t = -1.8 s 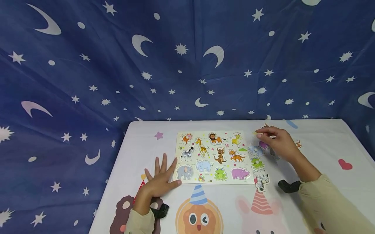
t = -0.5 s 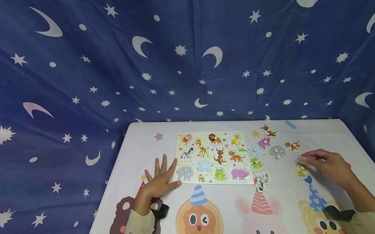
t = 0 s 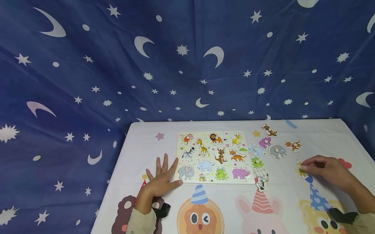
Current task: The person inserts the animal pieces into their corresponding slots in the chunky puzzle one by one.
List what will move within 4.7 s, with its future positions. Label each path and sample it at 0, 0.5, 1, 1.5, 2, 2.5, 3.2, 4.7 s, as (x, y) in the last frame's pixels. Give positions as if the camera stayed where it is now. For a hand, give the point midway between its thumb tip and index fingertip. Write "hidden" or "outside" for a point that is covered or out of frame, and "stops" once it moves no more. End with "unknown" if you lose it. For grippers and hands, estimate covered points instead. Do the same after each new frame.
yellow animal puzzle piece: (302, 170) (302, 170) (302, 169) (300, 167) (298, 168) (298, 167) (297, 168) (270, 156)
right hand: (299, 165) (300, 168) (299, 167) (298, 167) (297, 166) (298, 167) (295, 166) (271, 155)

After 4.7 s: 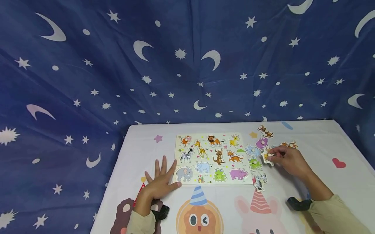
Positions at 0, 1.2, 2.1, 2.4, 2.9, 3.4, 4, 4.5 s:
yellow animal puzzle piece: (267, 157) (236, 143) (234, 142) stops
right hand: (268, 155) (236, 142) (234, 141) (233, 141) (233, 142) (233, 142) (233, 141) (242, 135)

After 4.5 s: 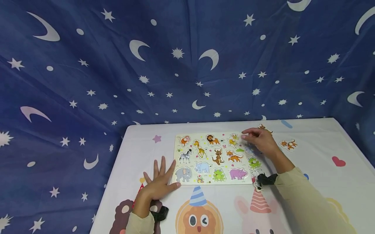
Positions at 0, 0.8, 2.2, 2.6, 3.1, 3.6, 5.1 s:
zebra puzzle piece: (257, 181) (257, 181) (257, 181) (257, 181) (261, 180) (267, 177) (270, 178)
right hand: (241, 135) (269, 139) (260, 176) (259, 181) (262, 179) (268, 176) (269, 173)

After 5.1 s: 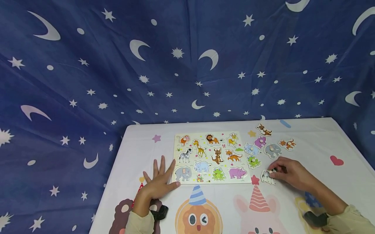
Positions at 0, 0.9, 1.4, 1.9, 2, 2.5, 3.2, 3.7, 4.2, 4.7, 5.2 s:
zebra puzzle piece: (268, 176) (268, 176) (265, 174) (240, 166) (234, 165) (209, 161) (186, 157) stops
right hand: (268, 173) (265, 172) (264, 170) (239, 162) (233, 161) (208, 158) (188, 153) (184, 154) stops

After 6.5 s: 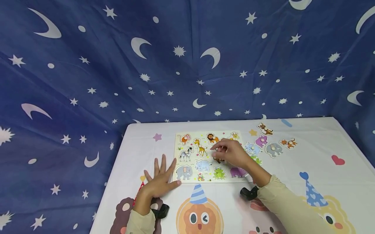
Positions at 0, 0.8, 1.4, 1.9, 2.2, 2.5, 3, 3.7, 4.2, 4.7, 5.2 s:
brown kangaroo puzzle piece: (265, 129) (265, 129) (265, 129) (265, 129) (263, 127) (263, 128) (265, 128) (265, 132) (251, 137) (234, 146) (221, 153)
right hand: (211, 153) (252, 148) (266, 132) (263, 127) (262, 128) (264, 130) (266, 130) (266, 131) (252, 137) (235, 146) (221, 152)

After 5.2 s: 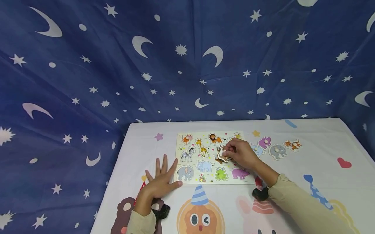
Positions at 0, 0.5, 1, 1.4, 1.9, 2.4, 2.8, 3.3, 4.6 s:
right hand: (223, 153) (221, 153) (220, 155) (220, 156) (220, 156) (220, 156) (225, 154) (242, 144) (292, 141)

